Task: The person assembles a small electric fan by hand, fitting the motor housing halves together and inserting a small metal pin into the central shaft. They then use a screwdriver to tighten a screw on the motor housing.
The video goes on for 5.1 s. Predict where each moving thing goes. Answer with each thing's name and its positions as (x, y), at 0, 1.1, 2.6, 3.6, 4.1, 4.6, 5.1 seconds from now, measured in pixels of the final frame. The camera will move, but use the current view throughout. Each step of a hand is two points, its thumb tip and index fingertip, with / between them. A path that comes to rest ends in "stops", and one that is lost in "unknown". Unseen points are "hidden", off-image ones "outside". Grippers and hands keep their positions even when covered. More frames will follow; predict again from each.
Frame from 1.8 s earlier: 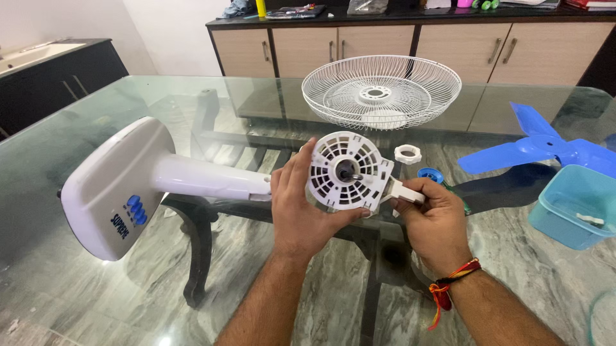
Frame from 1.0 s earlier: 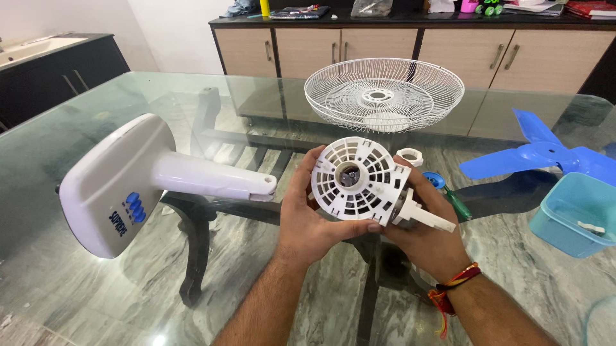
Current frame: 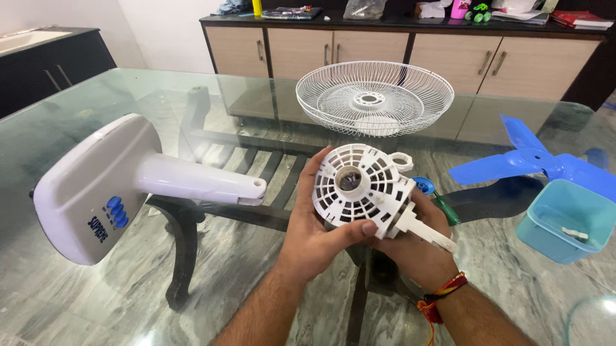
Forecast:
white fan motor housing: (360, 189) (347, 194) (319, 162) (354, 175) (359, 179) (366, 178) (368, 177)
left hand: (372, 226)/(332, 150) (271, 175)/(336, 180) (281, 179)/(275, 155) (346, 193)/(322, 153) (358, 201)/(324, 149) (364, 207)/(342, 157) (359, 204)/(337, 154)
right hand: (364, 234)/(383, 184) (377, 221)/(351, 194) (335, 201)/(329, 235) (358, 187)/(357, 202) (366, 191)/(367, 204) (367, 196)/(365, 211) (366, 191)/(365, 207)

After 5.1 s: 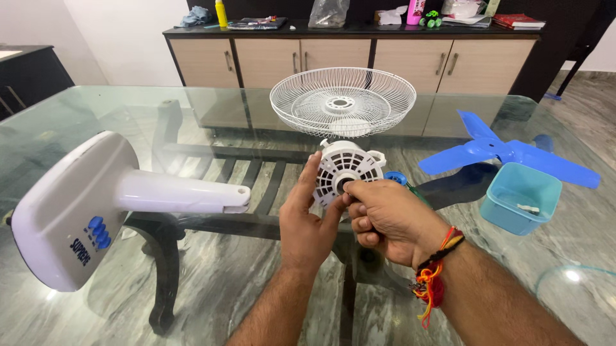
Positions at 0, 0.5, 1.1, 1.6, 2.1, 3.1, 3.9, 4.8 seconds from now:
teal plastic container: (521, 198) (521, 198) (521, 198) (513, 193) (471, 217) (465, 241) (454, 237) (450, 233)
left hand: (341, 199)/(317, 154) (339, 201)/(342, 189) (319, 203)/(332, 195) (313, 207)/(326, 196) (313, 207)/(326, 196) (459, 285)/(423, 176) (433, 272)/(445, 193) (429, 262)/(438, 203)
right hand: (346, 186)/(347, 201) (341, 191)/(340, 217) (529, 197)/(526, 186) (524, 198)/(517, 168) (465, 205)/(440, 184) (474, 218)/(469, 210) (438, 237)/(436, 235) (462, 244)/(456, 247)

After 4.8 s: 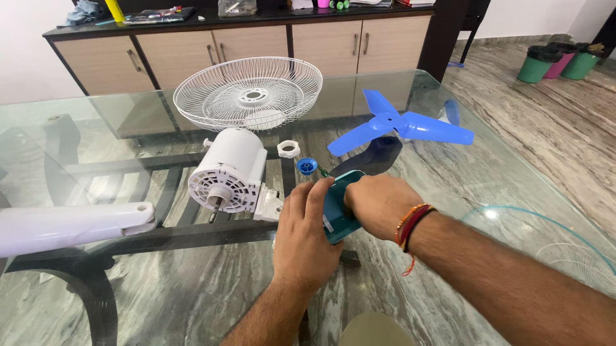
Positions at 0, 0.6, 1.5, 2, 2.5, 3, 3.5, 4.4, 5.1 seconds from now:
white fan motor housing: (231, 173) (231, 173) (231, 173) (231, 173) (231, 167) (218, 176) (203, 187) (221, 199) (209, 199)
teal plastic container: (339, 207) (341, 207) (349, 190) (372, 178) stops
small metal screw: hidden hidden (359, 176) hidden hidden hidden hidden (265, 181) hidden
left hand: (336, 236)/(329, 180) (336, 238)/(330, 183) (357, 221)/(327, 167) (287, 197)/(281, 142) (219, 215)/(197, 164) (221, 190)/(194, 161) (230, 200)/(208, 159) (220, 166)/(219, 161) (208, 175)/(182, 143)
right hand: (363, 212)/(361, 216) (359, 208)/(361, 210) (366, 181)/(364, 178) (316, 177)/(315, 173) (280, 184)/(274, 190) (298, 169)/(286, 173) (277, 180)/(267, 186) (279, 170)/(276, 172) (279, 154)/(277, 180)

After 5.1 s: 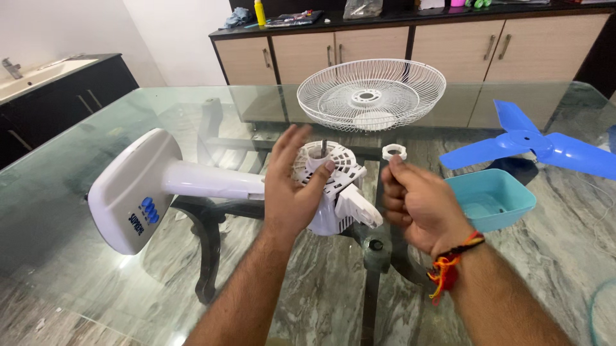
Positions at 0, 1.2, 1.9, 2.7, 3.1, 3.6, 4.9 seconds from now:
white fan motor housing: (327, 185) (326, 205) (352, 216) (353, 214) (339, 215) (342, 218) (373, 217)
left hand: (327, 165)/(310, 134) (326, 234)/(297, 174) (357, 225)/(311, 169) (362, 234)/(327, 172) (341, 239)/(347, 219) (361, 254)/(360, 248) (348, 171)/(346, 163)
right hand: (391, 159)/(383, 182) (356, 191)/(367, 204) (366, 203)/(379, 224) (355, 211)/(359, 240) (349, 223)/(350, 249) (376, 240)/(374, 265) (418, 206)/(416, 193)

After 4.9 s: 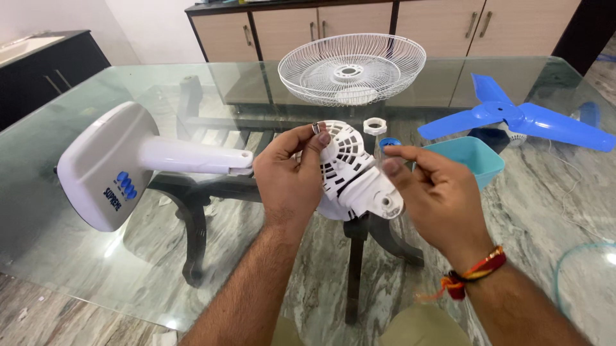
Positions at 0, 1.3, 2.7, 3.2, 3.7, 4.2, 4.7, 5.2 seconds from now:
white fan motor housing: (341, 171) (326, 179) (326, 181) (326, 178) (330, 176) (336, 175) (348, 164) (355, 162)
small metal screw: hidden hidden hidden hidden hidden (363, 205) (372, 195) (380, 188)
left hand: (322, 135)/(320, 128) (308, 218)/(303, 214) (292, 213)/(293, 224) (308, 213)/(318, 225) (313, 206)/(318, 221) (328, 201)/(329, 217) (347, 192)/(354, 205) (348, 175)/(355, 188)
right hand: (390, 167)/(390, 157) (382, 215)/(370, 195) (303, 187)/(300, 162) (314, 192)/(303, 164) (380, 195)/(367, 193) (373, 204)/(377, 200) (380, 203)/(375, 195) (382, 195)/(384, 187)

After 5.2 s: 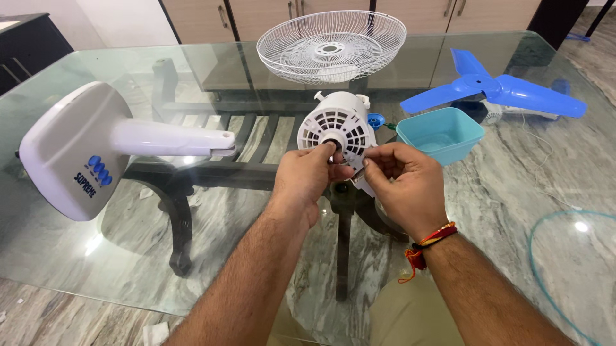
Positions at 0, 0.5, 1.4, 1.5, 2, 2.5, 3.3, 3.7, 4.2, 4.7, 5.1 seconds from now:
white fan motor housing: (338, 133) (341, 132) (341, 129) (340, 128) (344, 127) (344, 130) (341, 132) (345, 134) (343, 130) (324, 133) (323, 138)
small metal screw: (363, 158) (372, 150) (377, 151) (376, 152) (375, 158) (380, 149) (372, 158) (372, 160) (369, 164) (366, 168) (354, 154)
left hand: (331, 146)/(338, 159) (343, 143)/(351, 161) (338, 133)/(343, 148) (338, 133)/(343, 148) (342, 135)/(350, 150) (345, 147)/(354, 163) (345, 166)/(345, 185) (304, 164)/(301, 129) (340, 172)/(348, 113) (334, 169)/(302, 125) (332, 178)/(294, 134)
right hand: (365, 165)/(367, 156) (375, 155)/(376, 148) (385, 160)/(380, 152) (386, 160)/(380, 152) (382, 163)/(378, 155) (383, 157)/(384, 151) (379, 161)/(374, 164) (380, 168)/(374, 161) (388, 159)/(383, 160) (370, 168)/(364, 172) (363, 154)/(359, 154)

